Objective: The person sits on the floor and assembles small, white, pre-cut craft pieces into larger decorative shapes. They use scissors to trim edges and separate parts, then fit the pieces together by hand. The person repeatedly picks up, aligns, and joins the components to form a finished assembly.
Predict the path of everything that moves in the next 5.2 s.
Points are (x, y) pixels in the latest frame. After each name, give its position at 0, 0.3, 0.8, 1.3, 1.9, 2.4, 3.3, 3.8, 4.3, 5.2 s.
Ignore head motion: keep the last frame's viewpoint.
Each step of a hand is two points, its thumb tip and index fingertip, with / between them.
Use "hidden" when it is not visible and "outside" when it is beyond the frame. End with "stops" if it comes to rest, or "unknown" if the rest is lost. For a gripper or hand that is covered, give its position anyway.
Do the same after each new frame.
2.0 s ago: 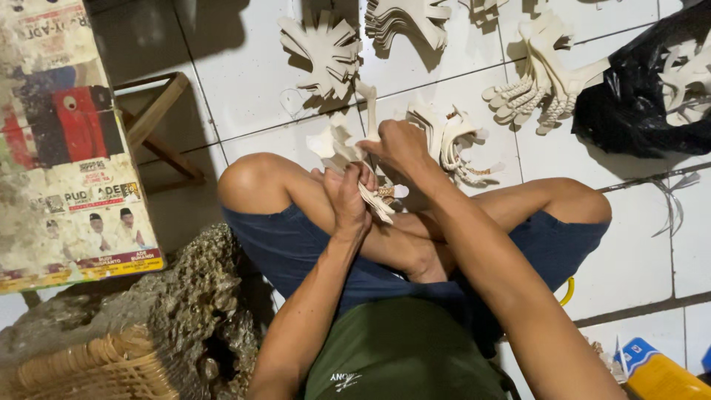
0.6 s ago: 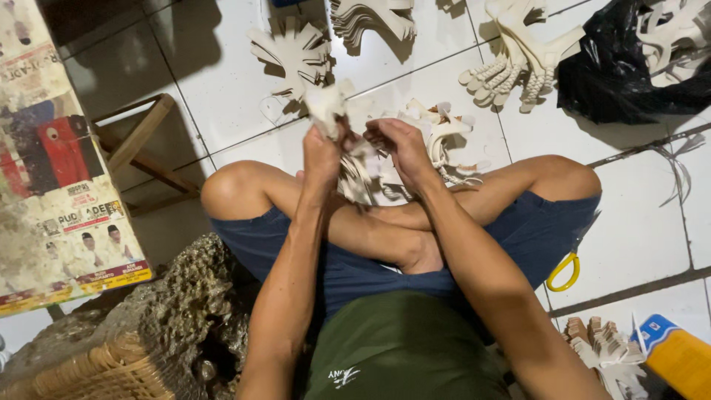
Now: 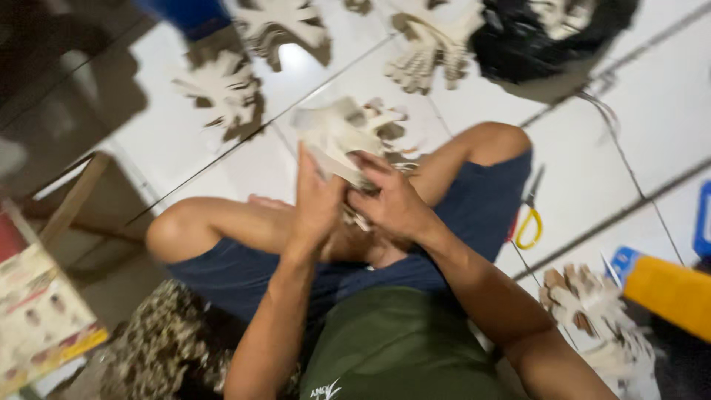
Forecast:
small bunch of white cut-out pieces: (339, 139) (493, 160) (621, 183) (575, 172) stops
stack of white cut-outs with gold-trimmed straps: (389, 136) (389, 136) (389, 136) (389, 136) (335, 151) (335, 160) (326, 162) (315, 161) (326, 162) (266, 181)
left hand: (347, 160)/(335, 134) (479, 185)/(486, 147) (594, 183)/(602, 127) (315, 133)/(313, 124) (342, 152)/(313, 133) (321, 148)/(301, 144) (320, 150)/(304, 149) (310, 151)/(293, 145) (331, 148)/(321, 137) (277, 163)/(277, 149)
right hand: (354, 191)/(348, 166) (468, 211)/(470, 174) (631, 173)/(622, 166) (595, 159)/(608, 161) (360, 143)/(381, 142) (367, 146)/(388, 152) (341, 146)/(346, 128) (338, 155)/(348, 150) (341, 150)/(345, 151) (334, 158)/(331, 144)

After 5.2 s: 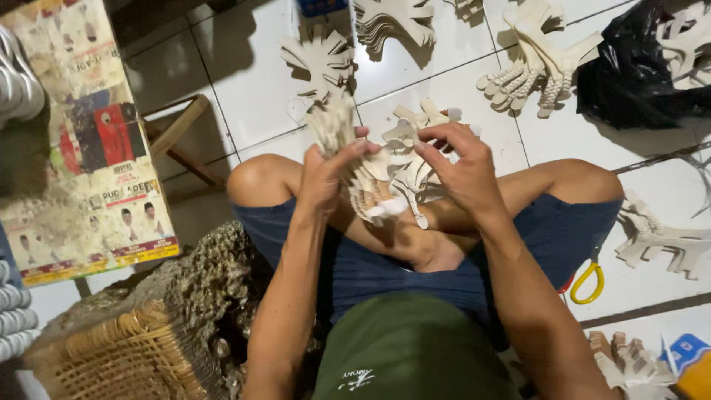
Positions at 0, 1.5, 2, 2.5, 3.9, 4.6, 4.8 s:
stack of white cut-outs with gold-trimmed straps: (353, 158) (382, 167) (380, 164) (316, 154) (381, 171) (370, 173) (354, 170)
left hand: (363, 145)/(364, 132) (380, 135)/(394, 132) (380, 138)/(395, 132) (322, 131)/(327, 134) (395, 159)/(392, 146) (380, 162)/(375, 158) (369, 163)/(366, 160)
right hand: (416, 154)/(417, 140) (383, 179)/(387, 150) (382, 174)/(387, 139) (438, 128)/(437, 117) (397, 161)/(394, 157) (401, 171)/(395, 168) (404, 184)/(392, 173)

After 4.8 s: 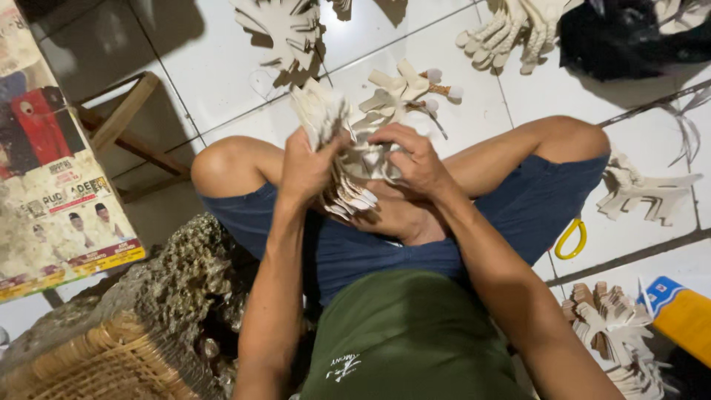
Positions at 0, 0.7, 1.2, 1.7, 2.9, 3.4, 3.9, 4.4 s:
stack of white cut-outs with gold-trimmed straps: (331, 142) (333, 137) (260, 118) (268, 123) (311, 115) (359, 90) (385, 47) outside
stack of white cut-outs with braided straps: (515, 24) (515, 24) (515, 24) (515, 24) (515, 24) outside (508, 9) (526, 16)
single white cut-out strap piece: (375, 158) (390, 181) (393, 134) (404, 165) stops
left hand: (347, 133)/(344, 131) (348, 149)/(346, 132) (276, 116)/(269, 96) (280, 115)/(279, 95) (340, 113)/(338, 95) (382, 86)/(383, 68) (404, 42)/(414, 27) outside
right hand: (386, 153)/(373, 143) (381, 166)/(372, 139) (406, 132)/(405, 134) (376, 146)/(376, 63) (419, 157)/(413, 127) (498, 1)/outside (495, 11)/(504, 13) (511, 10)/(511, 19)

